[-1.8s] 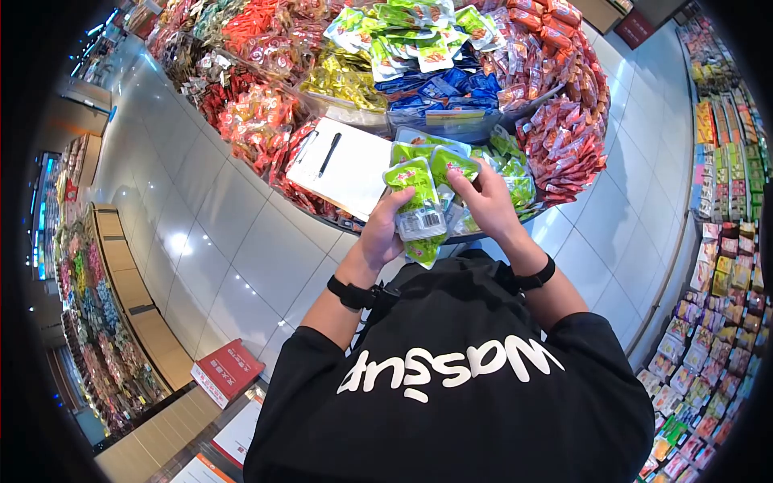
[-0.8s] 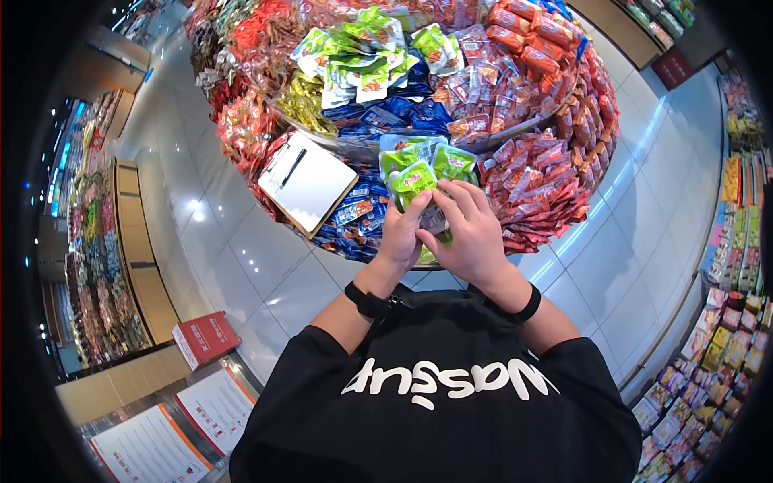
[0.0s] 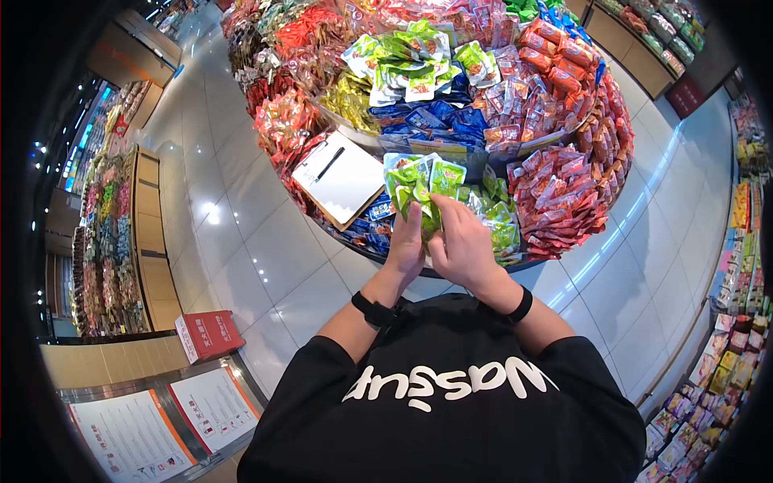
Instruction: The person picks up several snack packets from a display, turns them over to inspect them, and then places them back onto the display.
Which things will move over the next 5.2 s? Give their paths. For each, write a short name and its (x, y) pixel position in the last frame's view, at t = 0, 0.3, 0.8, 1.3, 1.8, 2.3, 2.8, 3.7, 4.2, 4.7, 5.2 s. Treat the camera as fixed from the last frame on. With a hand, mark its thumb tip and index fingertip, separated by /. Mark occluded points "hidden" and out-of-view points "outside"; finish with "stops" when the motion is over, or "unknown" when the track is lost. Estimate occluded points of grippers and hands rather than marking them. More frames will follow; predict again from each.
bunch of green snack packets: (422, 186) (418, 193) (431, 191) (422, 196) (432, 196) (417, 187) (422, 189) (428, 186) (443, 187) (427, 191) (422, 192)
left hand: (412, 203)/(426, 191) (426, 211)/(424, 196) (429, 207)/(428, 189) (421, 214)/(430, 194) (429, 209)/(436, 192) (412, 189)/(425, 182) (407, 186)/(437, 184) (439, 206)/(436, 187) (449, 214)/(438, 185) (427, 191)/(433, 179) (409, 187)/(415, 176)
right hand: (438, 233)/(439, 196) (460, 209)/(452, 180) (482, 197)/(481, 175) (489, 187)/(491, 172) (491, 188)/(497, 170) (444, 231)/(432, 210) (429, 247)/(432, 212) (459, 209)/(472, 187) (487, 184)/(485, 176) (498, 185)/(500, 172) (447, 222)/(451, 201)

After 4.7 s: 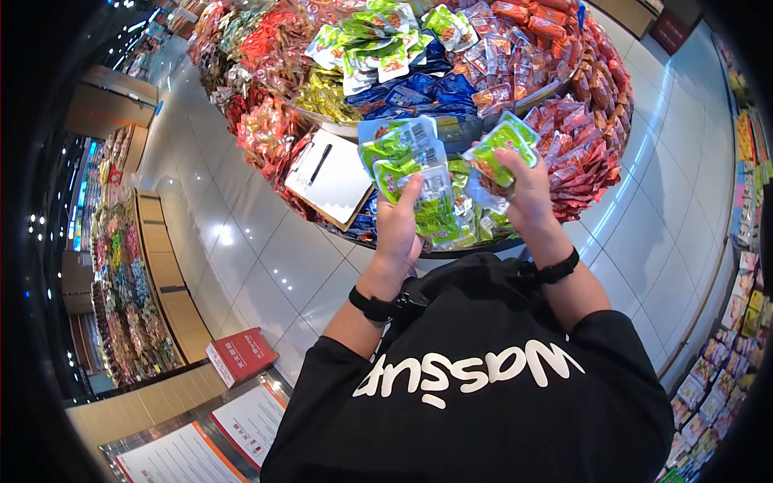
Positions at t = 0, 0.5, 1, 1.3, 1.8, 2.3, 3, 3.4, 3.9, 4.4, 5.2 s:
bunch of green snack packets: (417, 175) (412, 177) (386, 171) (416, 188) (370, 174) (367, 176) (430, 177) (433, 176) (443, 193) (436, 191) (440, 209)
left hand: (417, 176)/(422, 160) (396, 176)/(401, 161) (371, 176)/(381, 163) (406, 189)/(415, 170) (389, 193)/(374, 166) (393, 194)/(371, 168) (428, 188)/(404, 164) (409, 177)/(410, 166) (407, 203)/(412, 197) (405, 195)/(396, 179) (400, 188)/(402, 169)
right hand: (496, 153)/(495, 137) (446, 206)/(447, 181) (455, 213)/(458, 175) (463, 238)/(447, 226) (479, 304)/(464, 299) (480, 330)/(456, 300) (464, 168)/(455, 160) (453, 189)/(460, 167) (479, 198)/(466, 160) (460, 216)/(456, 173) (449, 240)/(446, 195)

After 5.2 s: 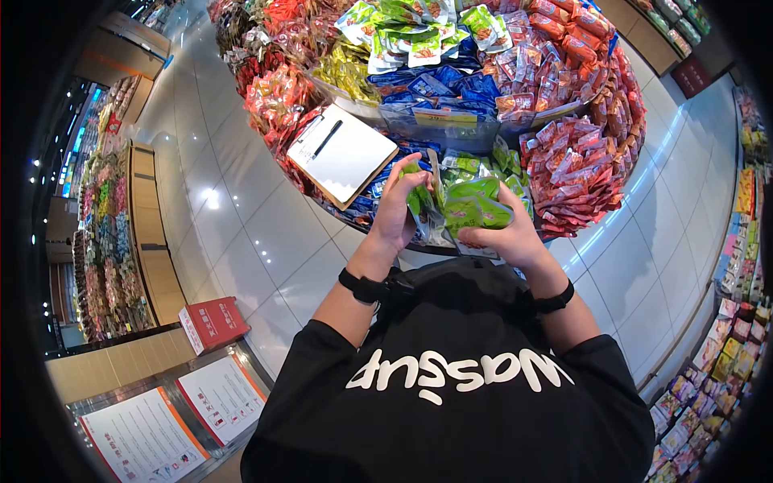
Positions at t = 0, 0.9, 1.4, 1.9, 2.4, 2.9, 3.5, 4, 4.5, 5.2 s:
bunch of green snack packets: (457, 203) (451, 206) (461, 201) (469, 203) (467, 204) (468, 198) (357, 230) (363, 172) (459, 158) (368, 135)
left hand: (419, 174)/(421, 157) (390, 180)/(433, 158) (393, 177)/(420, 157) (403, 181)/(405, 168) (398, 185)/(404, 173) (387, 179)/(409, 176) (331, 205)/(363, 220) (315, 182)/(335, 141) (430, 143)/(447, 101) (346, 121)/(363, 124)
right hand: (463, 235)/(466, 190) (487, 220)/(484, 187) (498, 217)/(495, 182) (500, 220)/(497, 183) (502, 221)/(500, 183) (504, 212)/(496, 174) (361, 221)/(349, 189) (358, 162)/(367, 140) (465, 148)/(453, 134) (335, 128)/(364, 94)

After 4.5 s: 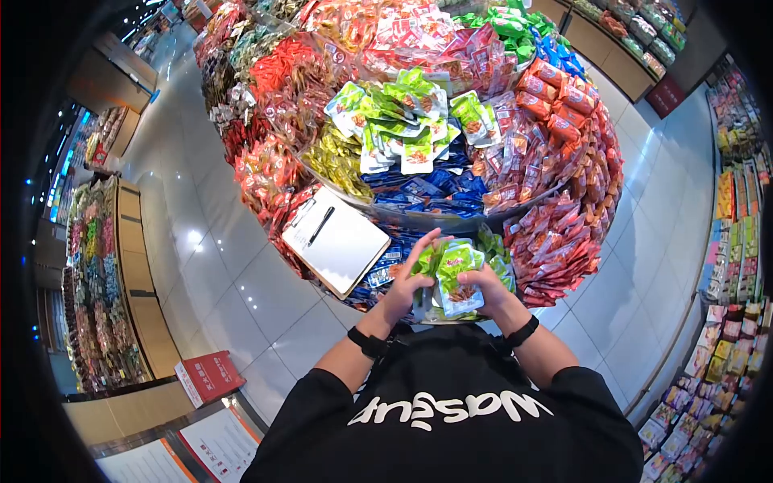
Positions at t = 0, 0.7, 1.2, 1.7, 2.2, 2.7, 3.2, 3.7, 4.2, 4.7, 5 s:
bunch of green snack packets: (452, 274) (368, 246) (356, 210) (375, 162) (399, 89) (405, 100) stops
left hand: (430, 282)/(443, 233) (349, 242)/(362, 237) (327, 204)/(337, 194) (328, 166)/(341, 154) (371, 173)/(359, 151) (375, 175)/(361, 152) (354, 206)/(344, 182) (337, 250)/(331, 226) (328, 264)/(327, 244) (334, 271)/(332, 259) (328, 273)/(330, 263)
right hand: (459, 278)/(448, 256) (340, 255)/(362, 211) (329, 223)/(355, 192) (338, 174)/(367, 145) (395, 99)/(397, 66) (390, 95)/(394, 65) (483, 166)/(494, 151) (479, 288)/(510, 295) (486, 270)/(510, 288) (481, 276)/(498, 290) (479, 281)/(496, 293)

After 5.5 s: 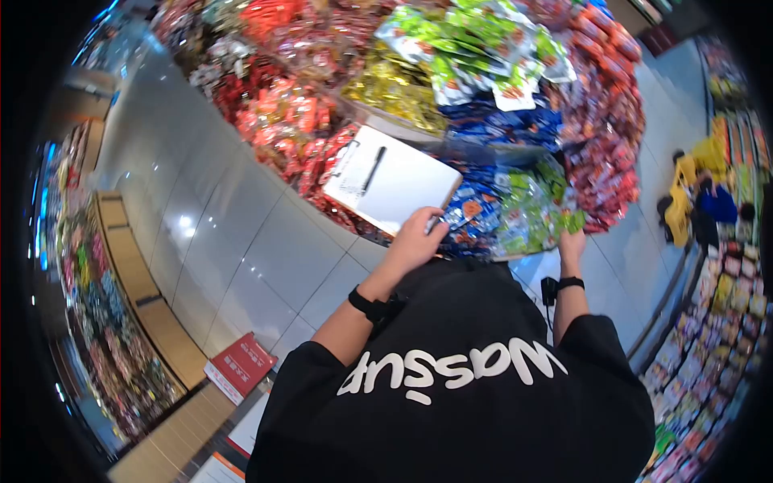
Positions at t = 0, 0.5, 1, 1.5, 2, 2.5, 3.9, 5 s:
bunch of green snack packets: (558, 221) (577, 212) (597, 237) (603, 258) (607, 270) (595, 288) (454, 334) (563, 290)
left hand: (444, 224)/(440, 213) (498, 233)/(490, 223) (583, 245)/(582, 228) (603, 267)/(601, 245) (612, 290)/(604, 261) (593, 302)/(588, 274) (453, 344)/(450, 317) (558, 310)/(554, 278)
right hand: (564, 223)/(570, 221) (584, 224)/(583, 213) (621, 248)/(608, 224) (617, 266)/(619, 218) (627, 262)/(616, 247) (656, 237)/(653, 225) (517, 321)/(533, 287) (598, 271)/(585, 258)

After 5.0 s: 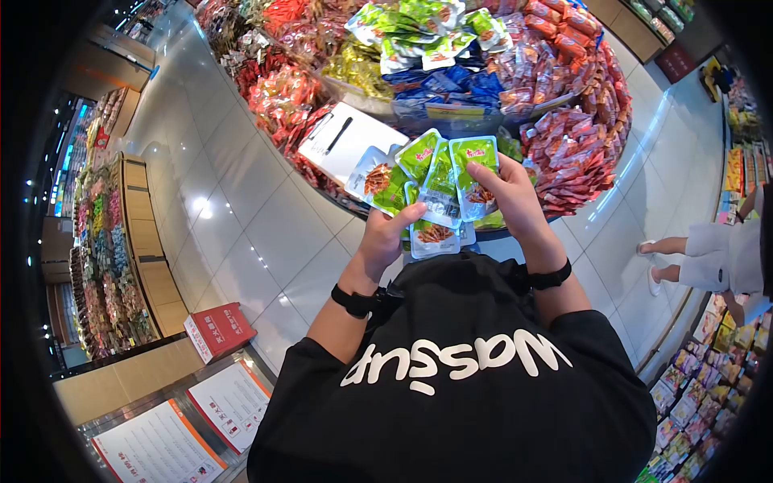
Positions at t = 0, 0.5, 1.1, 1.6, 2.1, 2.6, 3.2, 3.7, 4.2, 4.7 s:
bunch of green snack packets: (432, 187) (500, 179) (516, 186) (487, 178) (489, 159) (414, 152) (339, 144) (345, 137) (351, 128) (404, 111)
left hand: (420, 203)/(424, 177) (495, 178)/(495, 164) (516, 188)/(507, 165) (487, 178)/(471, 148) (480, 163)/(469, 137) (391, 153)/(397, 138) (329, 141)/(344, 125) (343, 135)/(355, 124) (348, 128)/(354, 113) (410, 107)/(409, 91)
right hand: (472, 166)/(463, 159) (585, 141)/(579, 132) (542, 178)/(528, 178) (552, 104)/(533, 102) (517, 131)/(498, 125) (477, 104)/(466, 92) (400, 99)/(390, 90) (357, 129)/(358, 112) (432, 96)/(434, 80) (539, 245)/(485, 211)

